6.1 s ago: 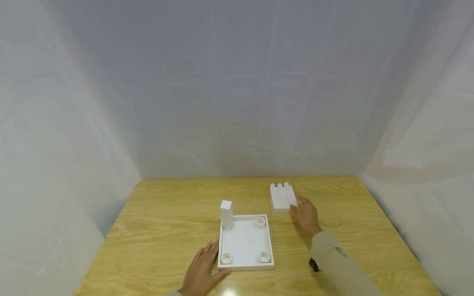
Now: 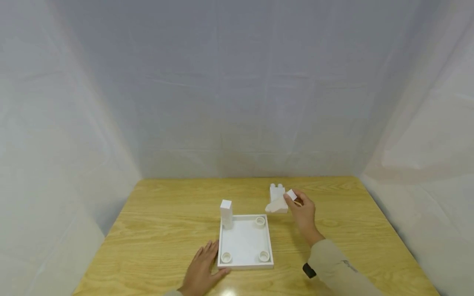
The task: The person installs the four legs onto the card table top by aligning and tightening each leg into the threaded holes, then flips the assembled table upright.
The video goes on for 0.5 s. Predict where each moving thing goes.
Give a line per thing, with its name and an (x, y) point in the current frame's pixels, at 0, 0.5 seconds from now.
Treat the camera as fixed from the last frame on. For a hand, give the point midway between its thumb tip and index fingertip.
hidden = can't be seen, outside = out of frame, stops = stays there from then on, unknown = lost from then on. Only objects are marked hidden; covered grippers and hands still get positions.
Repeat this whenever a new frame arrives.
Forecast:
white square table leg: (281, 202) (270, 209)
right hand: (281, 191) (268, 195)

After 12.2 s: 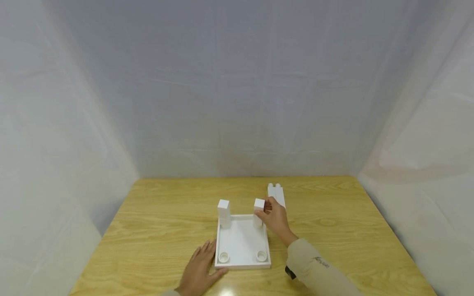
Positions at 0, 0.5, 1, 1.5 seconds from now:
right hand: (252, 205) (251, 205) (255, 208) (266, 208)

